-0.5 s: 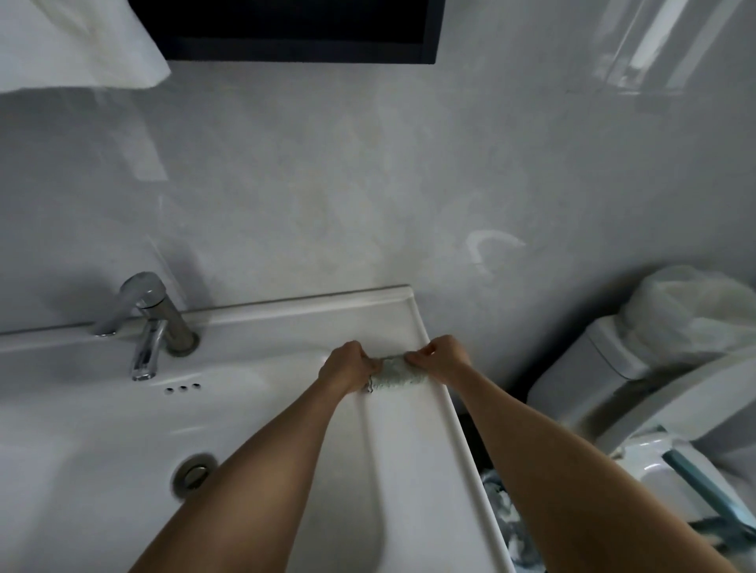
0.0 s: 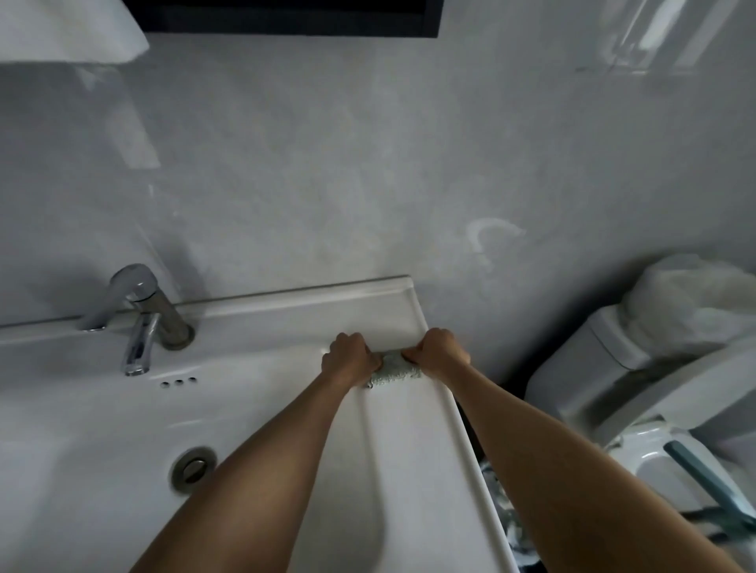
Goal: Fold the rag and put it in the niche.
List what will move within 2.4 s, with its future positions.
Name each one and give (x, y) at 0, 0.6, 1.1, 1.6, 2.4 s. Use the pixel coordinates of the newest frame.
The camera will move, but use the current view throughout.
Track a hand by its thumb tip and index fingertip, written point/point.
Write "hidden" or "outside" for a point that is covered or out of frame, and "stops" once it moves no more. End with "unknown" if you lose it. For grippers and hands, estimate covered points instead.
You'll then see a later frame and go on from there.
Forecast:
folded gray-green rag: (395, 367) (369, 277) (351, 95) outside outside
left hand: (379, 359)/(367, 365) (349, 266)/(334, 262) (312, 76)/(286, 62) outside outside
right hand: (402, 349)/(425, 344) (385, 254)/(408, 267) (398, 48)/(412, 62) outside outside

